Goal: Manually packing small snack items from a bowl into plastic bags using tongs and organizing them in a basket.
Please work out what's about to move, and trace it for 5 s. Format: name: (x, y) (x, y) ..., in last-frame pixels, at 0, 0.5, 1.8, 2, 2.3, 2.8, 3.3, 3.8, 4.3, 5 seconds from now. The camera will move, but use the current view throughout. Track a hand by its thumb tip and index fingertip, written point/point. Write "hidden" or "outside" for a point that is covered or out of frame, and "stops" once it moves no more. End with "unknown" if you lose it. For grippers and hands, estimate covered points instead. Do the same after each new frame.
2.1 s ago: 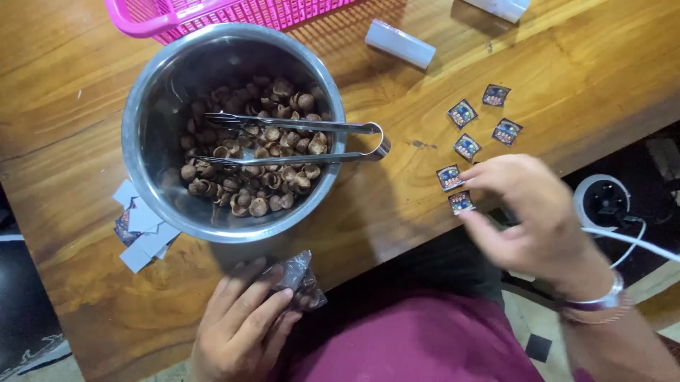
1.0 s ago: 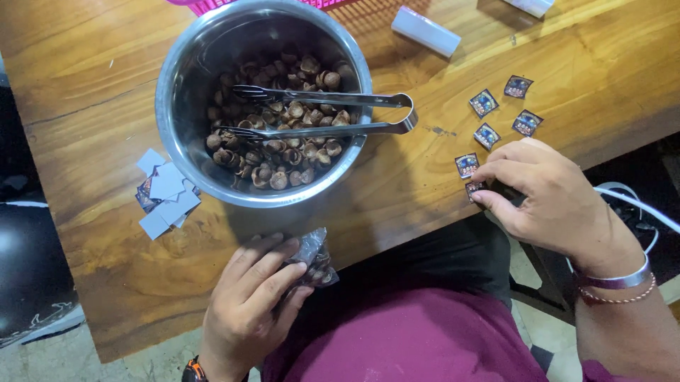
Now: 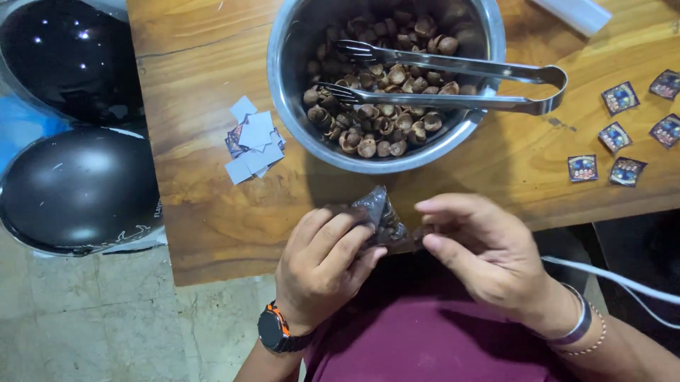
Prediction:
small plastic bag filled with snacks: (379, 220) (373, 217) (370, 214) (370, 214) (370, 214) (371, 215) (370, 217) (372, 219) (418, 269) (416, 258)
small square printed label: (421, 232) (398, 232) hidden hidden hidden hidden hidden hidden hidden hidden
left hand: (382, 245)/(369, 229) (383, 242)/(367, 228) (375, 238)/(364, 225) (375, 239)/(366, 225) (374, 241)/(365, 226) (373, 242)/(362, 229) (379, 246)/(365, 229) (380, 249)/(365, 233) (416, 316)/(414, 296) (416, 286)/(397, 239)
right hand: (429, 244)/(425, 207) (403, 241)/(400, 236) (375, 239)/(388, 221) (375, 239)/(390, 221) (379, 240)/(384, 217) (376, 239)/(384, 223) (390, 229)/(390, 223) (384, 243)/(391, 209) (409, 299)/(405, 225) (432, 285)/(422, 241)

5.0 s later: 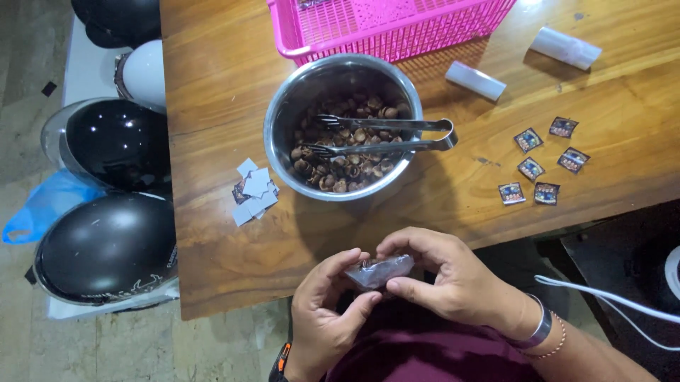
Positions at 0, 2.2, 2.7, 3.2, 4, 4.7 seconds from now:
small plastic bag filled with snacks: (379, 272) outside outside stops
right hand: (388, 288)/(379, 254) outside outside (488, 100)/(488, 101) (413, 293)/(405, 281) (417, 277)/(408, 264)

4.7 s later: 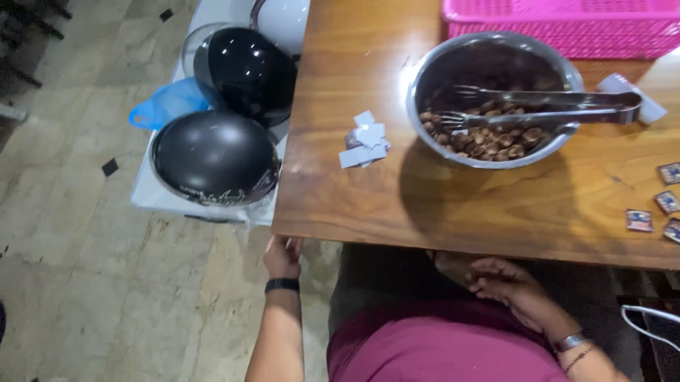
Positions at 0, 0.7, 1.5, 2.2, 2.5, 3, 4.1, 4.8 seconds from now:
thin roll of clear plastic bags: (632, 98) (632, 98) (632, 98) (632, 98) (632, 98) (632, 98) (638, 99) (670, 87)
left hand: (290, 233)/(285, 231) (283, 243)/(283, 241) (311, 260)/(308, 258) (361, 283)/(366, 261) (430, 319)/(437, 311) (340, 195)/(345, 198) (373, 199)/(379, 205) (375, 203)/(381, 210)
right hand: (479, 284)/(472, 269) (483, 285)/(474, 266) (468, 296)/(461, 278) unknown

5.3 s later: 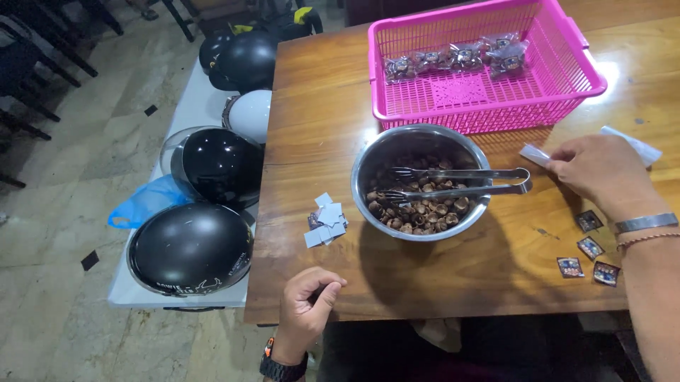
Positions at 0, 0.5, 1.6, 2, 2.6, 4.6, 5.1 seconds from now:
empty clear plastic bag: hidden hidden (563, 134) (626, 125) (430, 329) (407, 278) (403, 276)
left hand: (337, 282)/(343, 289) (339, 283)/(345, 290) (353, 285)/(353, 294) (355, 289)/(359, 295) (422, 343)/(418, 311) (372, 283)/(370, 282) (367, 280)/(366, 279)
right hand: (552, 163)/(551, 167) (551, 168)/(556, 175) (593, 122)/(591, 126) (658, 134)/(638, 147) (464, 318)/(447, 337) unknown

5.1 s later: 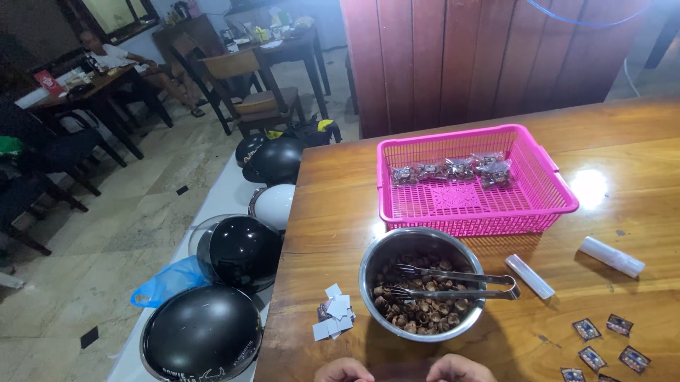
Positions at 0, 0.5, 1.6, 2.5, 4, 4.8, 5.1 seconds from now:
empty clear plastic bag: (408, 376) (404, 373) outside outside stops
left hand: (372, 378)/(371, 377) (372, 376)/(372, 377) (356, 378)/(356, 380) (349, 369)/(351, 372) (344, 362)/(347, 366) (345, 366)/(340, 371) (349, 373)/(344, 368)

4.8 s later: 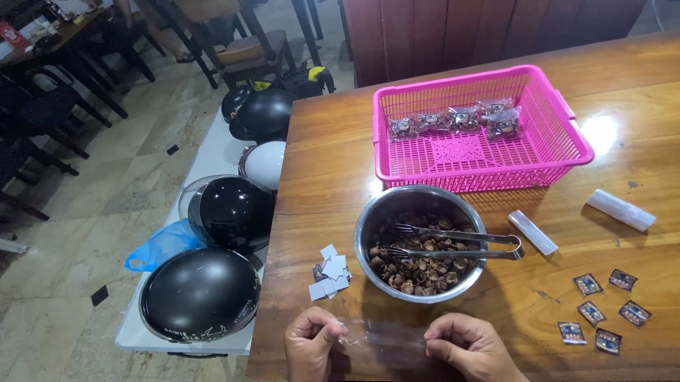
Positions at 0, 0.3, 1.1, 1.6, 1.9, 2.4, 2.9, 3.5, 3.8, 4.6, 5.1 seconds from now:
empty clear plastic bag: (384, 342) (383, 343) (393, 335) (407, 341) (409, 340) (411, 332) (415, 336) stops
left hand: (341, 323)/(336, 327) (345, 328)/(340, 324) (400, 364)/(390, 368) (422, 369)/(404, 359) (405, 352)/(402, 353) (405, 346)/(401, 355) (410, 350)/(405, 352) (408, 351)/(404, 354) (398, 351)/(399, 352) (402, 360)/(407, 349) (409, 364)/(411, 339)
right hand: (429, 343)/(429, 338) (435, 337)/(435, 336) (408, 378)/(408, 377) (415, 358)/(421, 359) (421, 354)/(427, 350) (419, 353)/(415, 356) (422, 348)/(427, 358) (425, 364)/(433, 365) (437, 368)/(422, 366) (417, 373)/(424, 365) (425, 369)/(429, 363)

